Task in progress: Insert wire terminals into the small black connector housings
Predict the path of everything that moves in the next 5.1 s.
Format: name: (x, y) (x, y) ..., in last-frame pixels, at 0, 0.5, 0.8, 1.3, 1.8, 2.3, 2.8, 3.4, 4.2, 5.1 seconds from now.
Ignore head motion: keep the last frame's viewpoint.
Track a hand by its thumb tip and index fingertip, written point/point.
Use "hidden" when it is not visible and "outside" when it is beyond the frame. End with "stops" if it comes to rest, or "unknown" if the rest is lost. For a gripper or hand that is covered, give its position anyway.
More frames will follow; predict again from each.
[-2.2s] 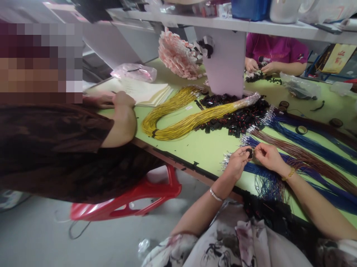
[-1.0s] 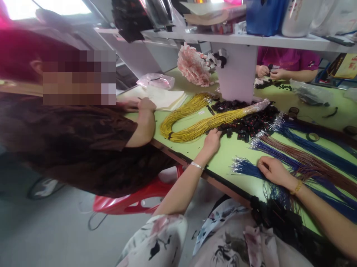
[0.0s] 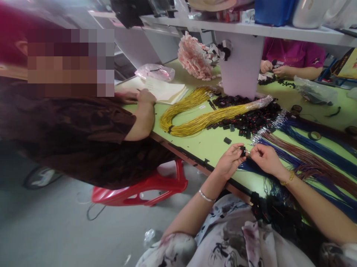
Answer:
small black connector housing: (243, 151) (246, 153) (248, 155) (253, 157) (254, 156) (253, 154) (253, 154) (255, 156) (258, 154) (257, 153)
blue wire with metal terminal: (251, 154) (253, 155) (252, 157) (262, 157) (263, 155) hidden hidden hidden hidden hidden
purple wire with metal terminal: hidden hidden hidden (267, 142) (267, 141) (260, 155) (260, 155) (258, 156) (268, 155) hidden
brown wire with metal terminal: hidden hidden hidden hidden hidden hidden hidden hidden (277, 139) (265, 143)
left hand: (243, 151)/(243, 145) (247, 154)/(247, 148) (250, 157)/(248, 151) (256, 157)/(254, 153) (256, 155)/(254, 151) (254, 154)/(254, 149) (254, 154)/(254, 149) (257, 156)/(255, 152) (260, 153)/(258, 150) (259, 153)/(257, 149)
right hand: (252, 154)/(253, 158) (254, 158)/(256, 162) (253, 158)/(255, 163) (267, 146)/(266, 147) (268, 142)/(267, 144) (262, 156)/(264, 160) (261, 157)/(263, 161) (261, 157)/(262, 161) (278, 140)/(278, 142) (266, 145)/(266, 147)

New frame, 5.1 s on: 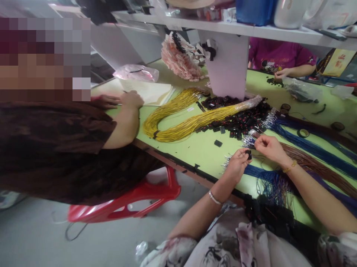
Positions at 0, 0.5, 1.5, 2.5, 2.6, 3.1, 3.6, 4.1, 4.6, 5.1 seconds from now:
small black connector housing: (218, 143) (218, 143) (218, 143) (218, 143) (218, 143) (221, 143) (233, 154) (235, 155) (240, 159) (244, 157)
brown wire with metal terminal: (256, 143) (256, 154) (254, 155) hidden hidden hidden hidden hidden hidden hidden
blue wire with metal terminal: hidden hidden hidden hidden hidden (244, 157) (240, 155) (241, 156) (243, 160) (254, 156)
left hand: (250, 154)/(248, 150) (250, 155)/(249, 151) (251, 156)/(250, 152) (237, 160)/(246, 153) (223, 152)/(231, 143) (221, 143)/(221, 139) (232, 154)/(234, 148) (236, 156)/(238, 149) (241, 159)/(241, 154) (246, 156)/(246, 152)
right hand: (257, 146)/(257, 148) (257, 156)/(258, 158) (256, 156)/(256, 158) (254, 166)/(254, 169) (254, 166)/(253, 169) (246, 159)/(247, 162) (243, 157)/(243, 160) (244, 159)/(244, 162) (244, 162)/(246, 166) (264, 144)/(265, 147)

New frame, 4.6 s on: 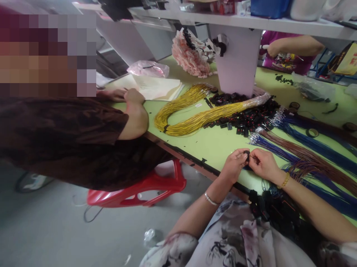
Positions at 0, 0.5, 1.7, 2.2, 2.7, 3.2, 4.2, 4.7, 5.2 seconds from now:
small black connector housing: (247, 156) (251, 154) (253, 152) (254, 153) stops
blue wire with metal terminal: (250, 156) (261, 154) hidden hidden hidden hidden hidden hidden hidden
purple wire with metal terminal: hidden (270, 142) (259, 153) (259, 154) (258, 154) (266, 154) hidden hidden hidden
brown wire with metal terminal: hidden hidden hidden hidden hidden (276, 137) (263, 150) stops
left hand: (248, 155)/(248, 151) (253, 153)/(252, 149) (254, 153)/(255, 147) (258, 155)/(256, 150) (259, 154)/(257, 149) (259, 152)/(258, 148) (257, 151)/(256, 148) (257, 152)/(256, 148) (259, 154)/(257, 149)
right hand: (251, 159)/(252, 163) (271, 142)/(272, 145) (260, 154)/(264, 159) (260, 156)/(261, 160) (259, 156)/(261, 160) (279, 138)/(279, 141) (263, 154)/(265, 156) stops

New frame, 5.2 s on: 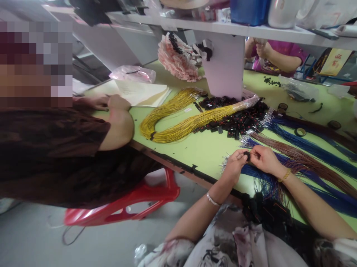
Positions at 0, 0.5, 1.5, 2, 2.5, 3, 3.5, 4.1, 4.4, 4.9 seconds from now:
small black connector housing: hidden hidden hidden (225, 147) (232, 154) (232, 156) (235, 160) (237, 160) (240, 159) (245, 157)
blue wire with metal terminal: hidden hidden hidden (235, 155) (238, 157) (238, 158) (239, 160) (248, 160) (251, 160) (253, 156)
left hand: (249, 156)/(248, 152) (280, 224)/(296, 229) (214, 137)/(218, 132) (225, 149)/(225, 142) (231, 156)/(233, 149) (233, 158)/(232, 152) (236, 159)/(235, 155) (238, 159)/(238, 155) (242, 159)/(242, 155) (246, 157)/(245, 153)
right hand: (253, 157)/(254, 160) (254, 154)/(255, 158) (250, 165)/(251, 167) (237, 156)/(237, 159) (240, 158)/(242, 163) (240, 160)/(241, 164) (240, 162)/(241, 166) (261, 151)/(261, 153) (259, 145)/(259, 145) (259, 142)/(259, 145)

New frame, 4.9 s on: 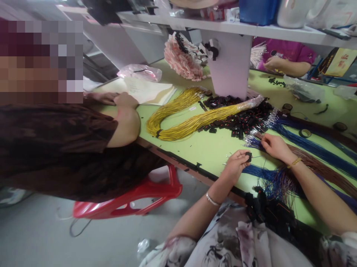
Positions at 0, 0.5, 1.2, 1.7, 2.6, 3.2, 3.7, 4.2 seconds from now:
purple wire with metal terminal: (262, 143) (257, 140) (255, 154) (255, 155) (254, 156) (255, 157) (259, 157) (259, 156)
right hand: (263, 142)/(263, 145) (258, 140)/(259, 142) (257, 157)/(259, 159) (257, 157)/(257, 158) (257, 157)/(259, 161) (256, 158)/(256, 161) (268, 140)/(269, 140) unknown

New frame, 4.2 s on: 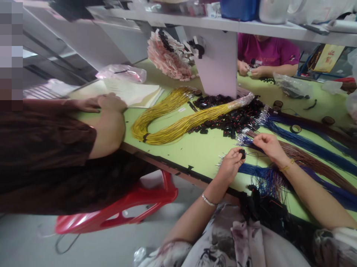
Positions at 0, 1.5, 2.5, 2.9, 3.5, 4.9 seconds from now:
brown wire with metal terminal: hidden (247, 154) (252, 149) (248, 153) hidden hidden
left hand: (244, 154)/(242, 149) (244, 155)/(242, 150) (243, 155)/(241, 150) (244, 156)/(242, 150) (275, 203)/(288, 203) (210, 133)/(197, 125)

